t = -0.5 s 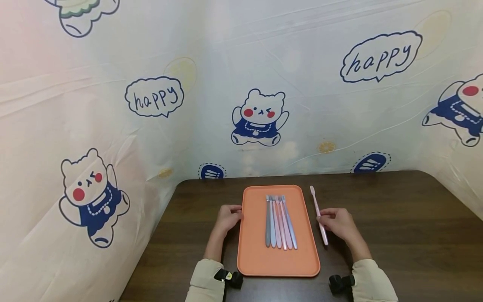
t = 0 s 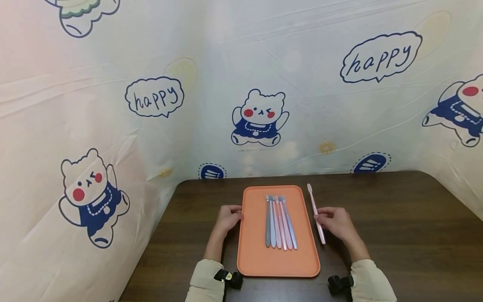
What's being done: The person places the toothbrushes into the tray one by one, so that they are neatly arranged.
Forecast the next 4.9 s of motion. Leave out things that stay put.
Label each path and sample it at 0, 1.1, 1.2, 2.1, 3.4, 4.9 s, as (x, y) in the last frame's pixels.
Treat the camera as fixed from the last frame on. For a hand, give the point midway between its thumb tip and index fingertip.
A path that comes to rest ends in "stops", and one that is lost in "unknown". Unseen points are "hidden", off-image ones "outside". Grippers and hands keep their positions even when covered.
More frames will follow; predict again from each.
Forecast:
pink toothbrush: (316, 214) (308, 216) (307, 216) (304, 217) (295, 221) (294, 225)
right hand: (310, 216) (302, 217) (301, 217) (297, 218) (289, 220) (288, 226)

